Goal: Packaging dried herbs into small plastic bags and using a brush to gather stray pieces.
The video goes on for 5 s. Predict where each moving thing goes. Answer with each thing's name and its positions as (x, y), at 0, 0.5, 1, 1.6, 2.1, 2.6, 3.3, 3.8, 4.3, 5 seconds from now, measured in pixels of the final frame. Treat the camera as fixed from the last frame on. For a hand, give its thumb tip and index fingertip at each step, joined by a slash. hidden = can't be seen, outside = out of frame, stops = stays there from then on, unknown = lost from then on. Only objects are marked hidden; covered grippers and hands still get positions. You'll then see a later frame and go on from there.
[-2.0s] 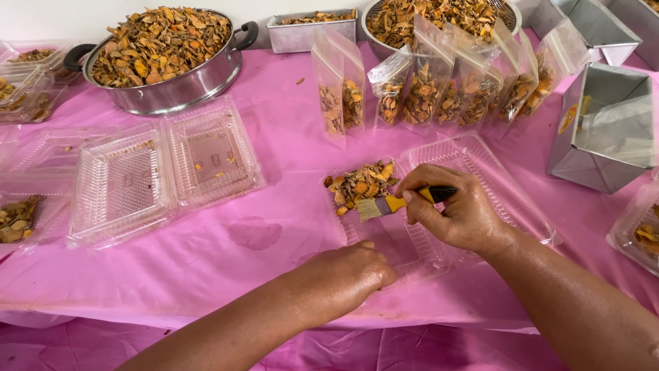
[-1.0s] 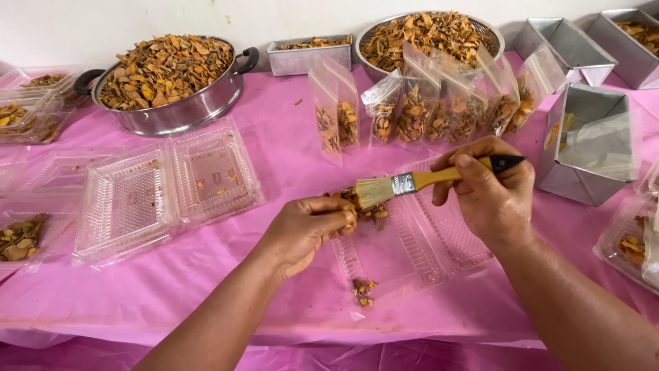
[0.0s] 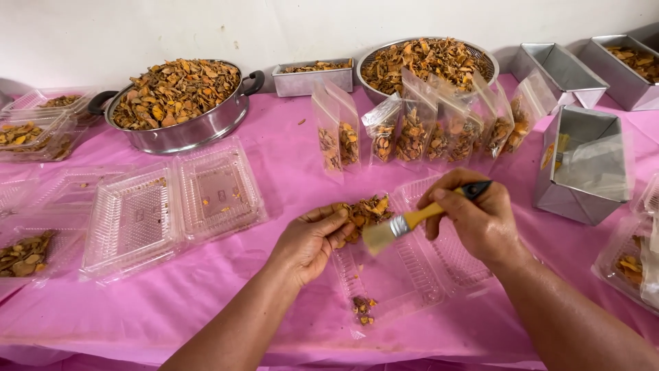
yellow-handled paintbrush: (422, 214) (437, 195) (435, 197) (416, 222) (405, 237) (404, 237) (433, 202) (423, 203) (427, 201) (429, 202)
left hand: (346, 213)/(344, 207) (350, 211)/(355, 199) (340, 210)/(350, 195) (367, 316)/(368, 317) (343, 323)/(358, 334) (351, 336)/(367, 341) (366, 273)/(371, 265) (349, 219)/(348, 212) (338, 215)/(357, 213) (337, 241)/(343, 242)
right hand: (433, 194)/(428, 199) (445, 176)/(437, 184) (445, 177)/(438, 181) (420, 208)/(414, 212) (404, 226)/(400, 233) (403, 227)/(399, 234) (446, 186)/(442, 189) (433, 186)/(425, 193) (436, 183)/(430, 189) (436, 184)/(429, 188)

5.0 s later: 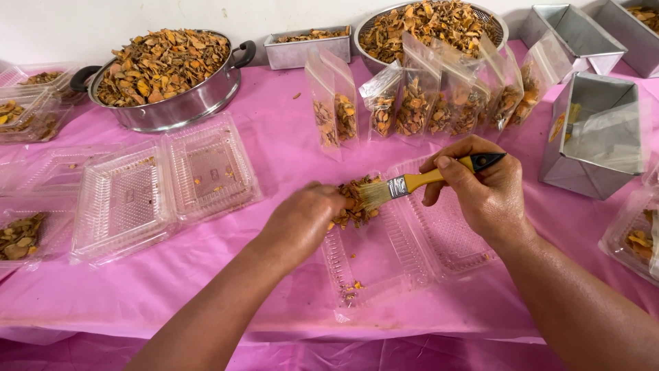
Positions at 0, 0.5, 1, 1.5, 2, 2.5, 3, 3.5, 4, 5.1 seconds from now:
yellow-handled paintbrush: (429, 177) (410, 199) (400, 210) (400, 212) (401, 212) (400, 213) (420, 193) (422, 192) (433, 179) (451, 168)
small heap of dried herb slices: (354, 202) (354, 202) (354, 202) (354, 202) (354, 202) (354, 202) (354, 202) (354, 202) (354, 202) (339, 234)
left hand: (333, 219)/(340, 221) (330, 273)/(347, 278) (336, 294)/(342, 297) (343, 287)/(347, 279) (335, 302)/(344, 312) (325, 298)/(341, 307) (346, 260)/(354, 266) (354, 205)/(352, 201) (342, 200)/(351, 197) (325, 223)/(326, 220)
right hand: (437, 158)/(430, 162) (414, 186)/(409, 188) (401, 201)/(396, 205) (400, 202)/(397, 206) (400, 204)/(397, 206) (399, 205)/(397, 206) (423, 184)/(418, 186) (427, 177)/(423, 182) (443, 162)/(441, 168) (459, 154)/(457, 157)

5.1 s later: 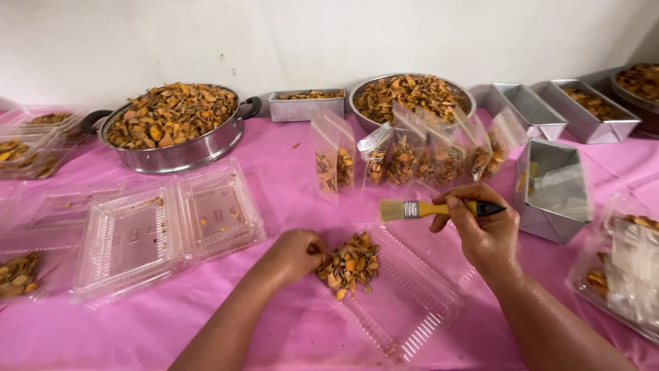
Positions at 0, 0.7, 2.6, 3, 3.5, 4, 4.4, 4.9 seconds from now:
yellow-handled paintbrush: (440, 209) (404, 245) (405, 255) (407, 257) (412, 240) (429, 232) (421, 243) (432, 251)
clear plastic clamshell container: (407, 270) (381, 279) (391, 283) (391, 283) (389, 284) (389, 277) (390, 281) (391, 259)
small heap of dried herb slices: (349, 264) (361, 326) (351, 345) (351, 345) (352, 328) (352, 322) (353, 324) (336, 259)
left hand: (325, 259)/(326, 257) (347, 352)/(343, 350) outside (380, 337)/(363, 322) (301, 308)/(305, 283) (311, 328)/(318, 301) (326, 326)/(320, 290) (295, 301)/(282, 260)
right hand: (445, 198)/(444, 200) (407, 267)/(394, 258) (413, 286)/(393, 274) (412, 289)/(392, 270) (415, 265)/(401, 256) (454, 256)/(431, 231) (427, 277)/(406, 254) (418, 274)/(430, 273)

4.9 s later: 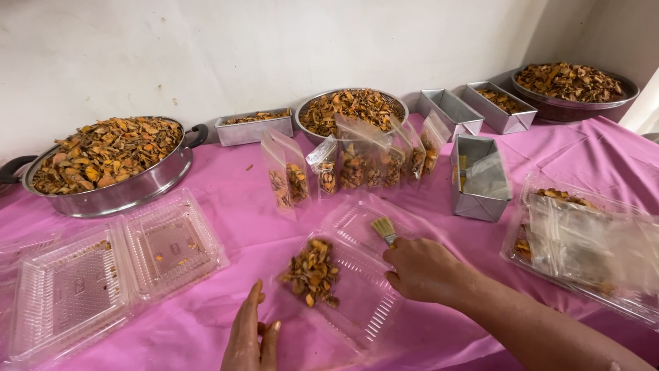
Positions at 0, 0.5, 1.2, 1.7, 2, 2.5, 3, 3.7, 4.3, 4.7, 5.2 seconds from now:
small clear zip bag: (486, 176) (475, 174) (483, 160) (492, 108) (377, 225) (333, 217) (316, 217) (332, 226) (283, 216) (279, 225) (287, 230)
left hand: (276, 323)/(257, 284) (300, 321)/(277, 276) (288, 293)/(283, 260) (333, 291)/(336, 251) (411, 303)/(391, 200) (369, 253)/(339, 166) (357, 245)/(330, 168) (346, 258)/(327, 184) (315, 239)/(291, 173) (278, 242)/(293, 190) (277, 245)/(296, 187)
right hand: (388, 273)/(399, 271) (457, 174)/(460, 163) (519, 160)/(510, 154) (537, 127)/(533, 121) (408, 203)/(388, 187) (352, 207)/(340, 209) (327, 217)/(319, 196) (330, 223)/(319, 211) (341, 222)/(330, 220) (337, 263)/(318, 261) (328, 259)/(317, 254)

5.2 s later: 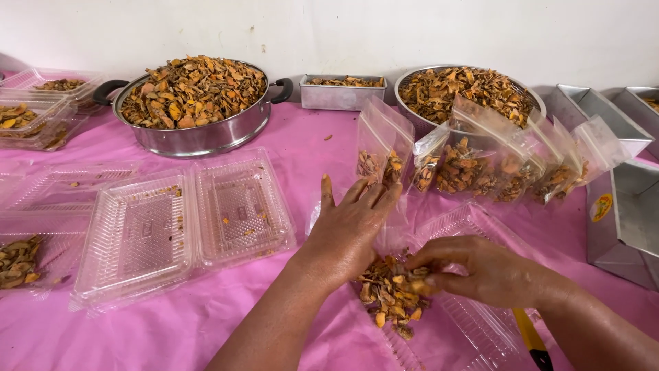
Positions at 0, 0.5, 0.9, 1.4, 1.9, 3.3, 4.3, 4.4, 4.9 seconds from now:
small clear zip bag: (369, 227) (385, 241) (409, 208) (396, 198) (392, 219) (423, 235) (416, 220) (413, 220) (388, 230)
left hand: (356, 243)/(398, 181) (395, 279)/(421, 203) (427, 262)/(413, 155) (418, 245)/(396, 148) (391, 257)/(406, 180) (429, 268)/(448, 196) (418, 261)/(419, 167) (413, 255)/(414, 165) (381, 265)/(391, 194)
right hand: (423, 283)/(405, 269) (428, 249)/(418, 232) (462, 210)/(462, 203) (407, 298)/(399, 296) (443, 225)/(436, 211) (426, 247)/(417, 237) (442, 240)/(430, 224) (453, 230)/(449, 215) (414, 297)/(406, 298)

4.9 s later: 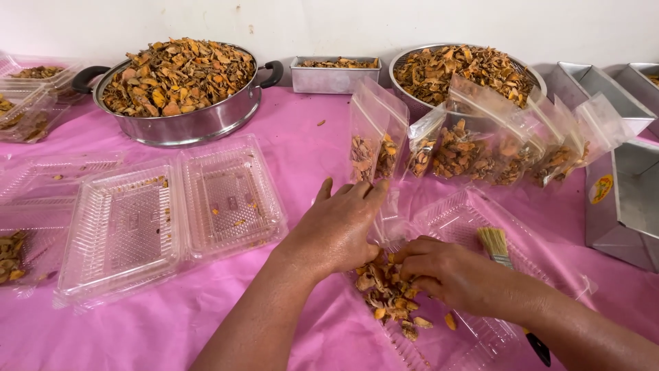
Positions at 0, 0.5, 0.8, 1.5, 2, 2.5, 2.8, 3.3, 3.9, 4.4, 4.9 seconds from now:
small clear zip bag: (383, 216) (392, 226) (403, 225) (423, 216) (428, 256) (429, 267) (434, 257) (451, 219) (437, 253) (424, 247) (397, 216)
small heap of dried herb slices: (388, 289) (429, 315) stops
left hand: (376, 253)/(386, 180) (388, 263)/(396, 185) (403, 263)/(411, 187) (447, 268)/(439, 165) (440, 294)/(458, 219) (434, 308)/(471, 229) (433, 299)/(454, 213) (412, 270)/(438, 199) (413, 294)/(452, 227) (420, 286)/(433, 209) (385, 261)/(392, 179)
right hand: (410, 284)/(402, 286) (442, 228)/(428, 208) (422, 229)/(418, 222) (460, 235)/(448, 211) (433, 273)/(411, 258) (443, 298)/(445, 302) (448, 275)/(429, 275) (479, 228)/(447, 232) (472, 236)/(443, 261) (453, 253)/(412, 247) (438, 243)/(433, 223)

